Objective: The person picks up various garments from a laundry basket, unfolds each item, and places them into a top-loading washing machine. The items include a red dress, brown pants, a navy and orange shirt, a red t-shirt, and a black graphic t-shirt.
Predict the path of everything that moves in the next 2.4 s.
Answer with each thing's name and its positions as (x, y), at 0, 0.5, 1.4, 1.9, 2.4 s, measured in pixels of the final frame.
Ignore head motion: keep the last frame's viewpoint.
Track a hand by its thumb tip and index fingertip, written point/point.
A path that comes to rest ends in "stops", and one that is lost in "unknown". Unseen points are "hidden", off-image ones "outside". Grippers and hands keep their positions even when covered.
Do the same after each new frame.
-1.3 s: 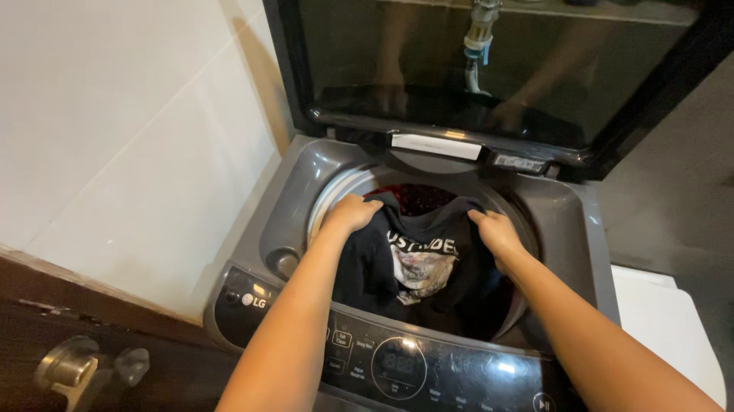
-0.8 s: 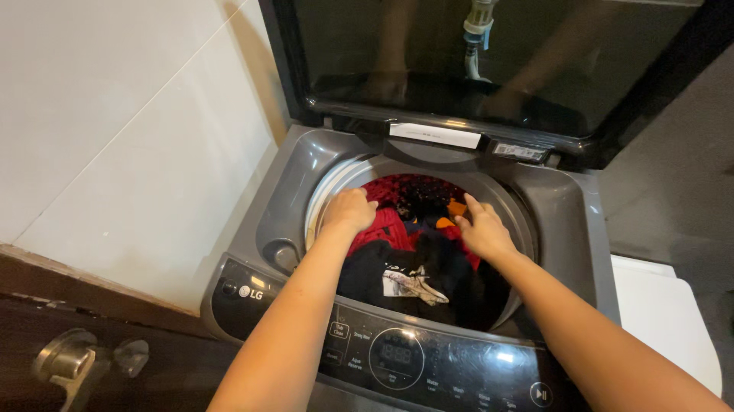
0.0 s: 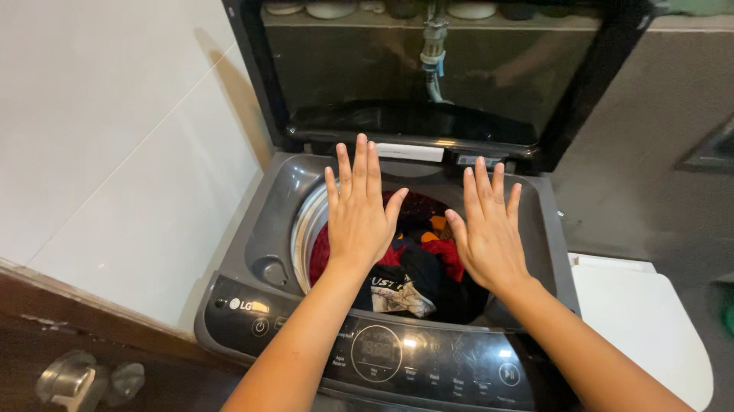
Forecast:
left hand: (403, 190)/(367, 143) (458, 187)/(433, 134) outside outside unknown
right hand: (449, 214)/(471, 169) (529, 230)/(565, 180) outside outside unknown

